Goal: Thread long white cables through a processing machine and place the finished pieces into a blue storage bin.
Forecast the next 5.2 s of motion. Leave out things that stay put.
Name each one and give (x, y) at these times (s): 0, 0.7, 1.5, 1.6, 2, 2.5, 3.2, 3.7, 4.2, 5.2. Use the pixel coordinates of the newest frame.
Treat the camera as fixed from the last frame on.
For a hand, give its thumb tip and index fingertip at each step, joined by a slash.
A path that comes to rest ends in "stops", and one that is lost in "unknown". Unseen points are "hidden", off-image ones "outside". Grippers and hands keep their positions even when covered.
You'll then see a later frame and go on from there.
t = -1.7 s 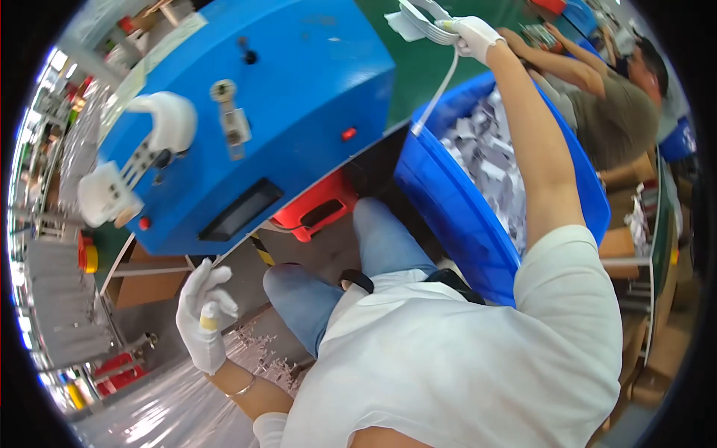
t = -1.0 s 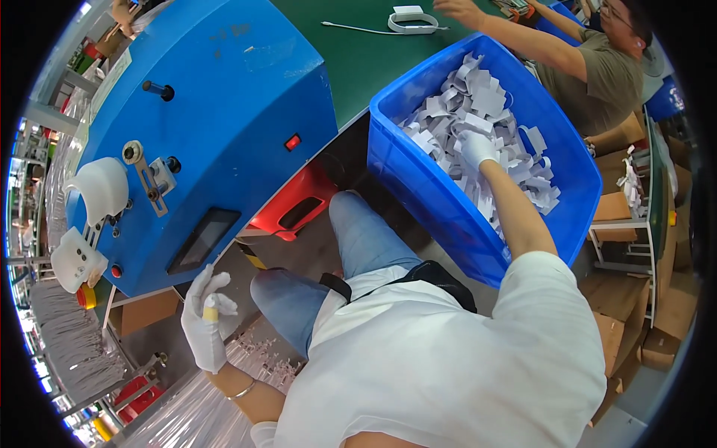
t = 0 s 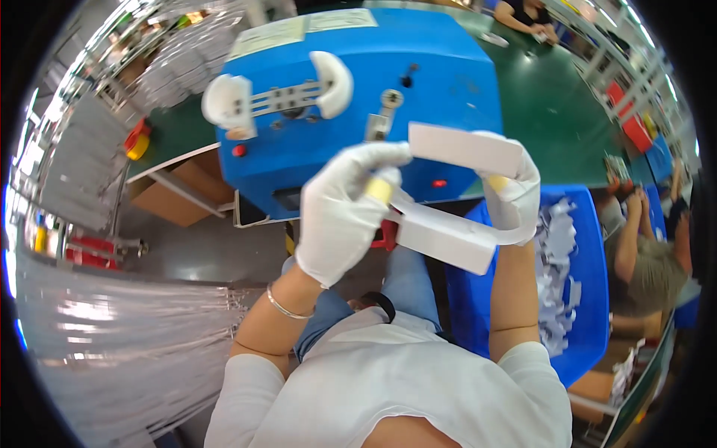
white paper sleeve: (459, 196) (293, 89) (269, 85) (268, 88) (262, 88) (274, 89) stops
long white cable: hidden hidden hidden hidden hidden hidden (103, 251) (248, 223) (440, 159) (396, 223)
left hand: (384, 174)/(393, 148) (226, 68)/(233, 41) (214, 78)/(222, 66) (217, 77)/(228, 73) (265, 144)/(282, 148) (91, 244)/(82, 255) (79, 248)/(88, 238) (269, 255)/(276, 194) (172, 277)/(203, 287) (232, 115)/(233, 117)
right hand: (480, 164)/(478, 145) (386, 35)/(374, 23) (342, 56)/(335, 44) (333, 59)/(328, 52) (299, 41)/(301, 35) (427, 87)/(410, 42) (359, 143)/(347, 123) (427, 180)/(407, 177) (524, 168)/(523, 152) (490, 139)/(483, 145)

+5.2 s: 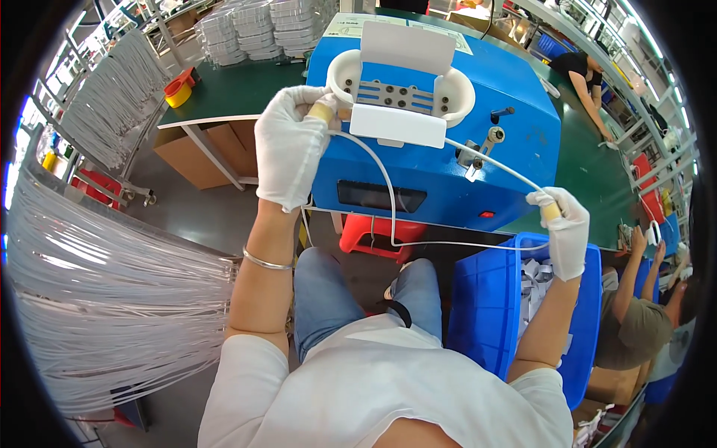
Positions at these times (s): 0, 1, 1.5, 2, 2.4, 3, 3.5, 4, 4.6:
long white cable: (459, 244) (553, 149) (518, 139) (437, 141) (394, 127) (408, 99) (394, 89) stops
left hand: (330, 93)/(327, 95) (336, 250)/(343, 244) (393, 294)/(400, 287) (382, 294)/(389, 288) (431, 275)/(441, 262) (335, 119)/(361, 104) (363, 29)/(381, 29) (366, 55)/(374, 45) (369, 60)/(374, 37)
right hand: (547, 191)/(539, 194) (582, 172)/(576, 181) (566, 177)/(560, 184) (549, 172)/(545, 177) (531, 161)/(525, 176) (532, 91)/(529, 90) (448, 15)/outside (425, 72)/(422, 59) (412, 53)/(402, 49)

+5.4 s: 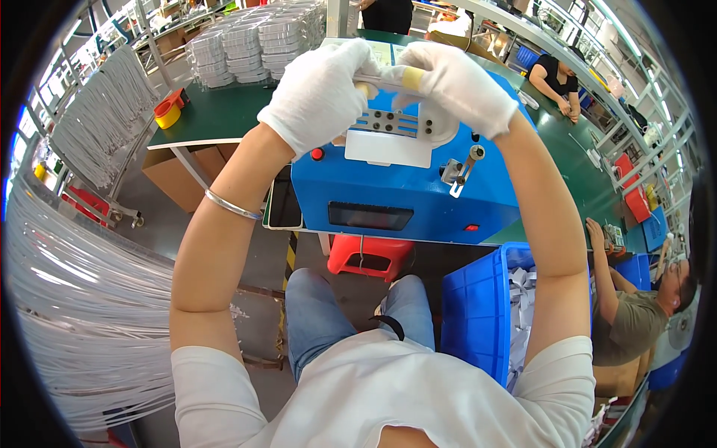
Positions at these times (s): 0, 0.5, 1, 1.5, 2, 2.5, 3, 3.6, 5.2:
white paper sleeve: (389, 116) (385, 116) (381, 123) (552, 188) (545, 190) (545, 190) (545, 190) hidden hidden
long white cable: (389, 112) (384, 113) (376, 109) (555, 197) (544, 195) (544, 195) (544, 195) hidden hidden
white paper sleeve: hidden hidden hidden hidden hidden (529, 275) (454, 199) (389, 113) (391, 115)
left hand: (367, 87)/(369, 74) (314, 119)/(319, 80) (357, 157)/(366, 124) (318, 241)/(314, 200) (333, 229)/(329, 205) (456, 254)/(458, 253) (399, 188)/(405, 170) (336, 84)/(337, 80) (388, 303)/(384, 305)
right hand: (401, 79)/(398, 74) (413, 89)/(396, 81) (426, 103)/(409, 78) (569, 201)/(563, 202) (520, 329)/(524, 327) (537, 272)/(547, 265) (499, 220)/(509, 218) (454, 112)/(446, 100) (284, 245)/(274, 205)

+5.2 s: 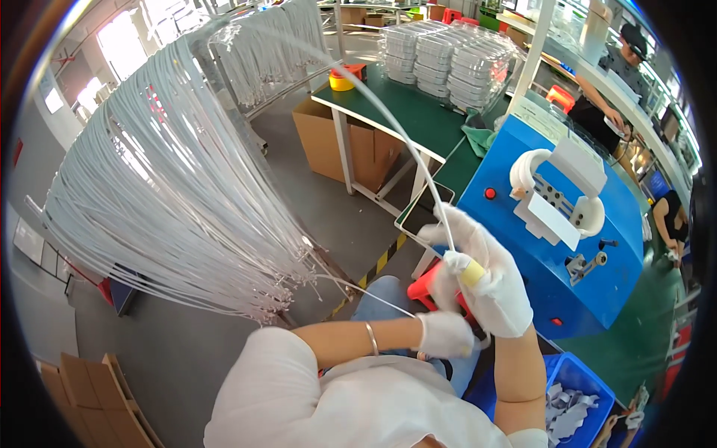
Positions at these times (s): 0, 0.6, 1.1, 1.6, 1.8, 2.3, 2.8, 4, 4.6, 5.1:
long white cable: (439, 207) (492, 269) (575, 295) (611, 307) (607, 308) (477, 361) (506, 336) (628, 297) (577, 249) (546, 229)
left hand: (458, 347)/(453, 347) (348, 173)/(374, 209) (570, 341)/(554, 360) (565, 369)/(571, 363) (590, 317)/(596, 306) (501, 173)/(502, 179) (513, 181)/(510, 178) (460, 358)/(472, 356) (437, 348)/(441, 345) (486, 359)/(494, 356)
right hand: (454, 251)/(447, 215) (614, 366)/(612, 345) (558, 340)/(585, 314) (628, 350)/(644, 330) (617, 310)/(621, 293) (600, 346)/(597, 350) (625, 337)/(620, 340) (638, 326)/(632, 333) (624, 297)/(617, 304) (617, 295)/(612, 296)

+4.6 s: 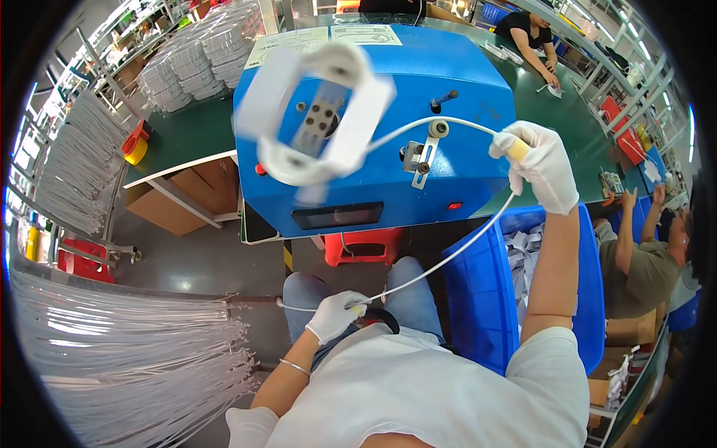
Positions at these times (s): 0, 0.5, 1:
long white cable: (409, 128) (351, 142) (335, 113)
left hand: (365, 308)/(368, 301) (409, 291)/(415, 279) (306, 39)/(330, 30)
right hand: (499, 138)/(498, 149) (487, 144)/(482, 149) (419, 30)/(415, 23)

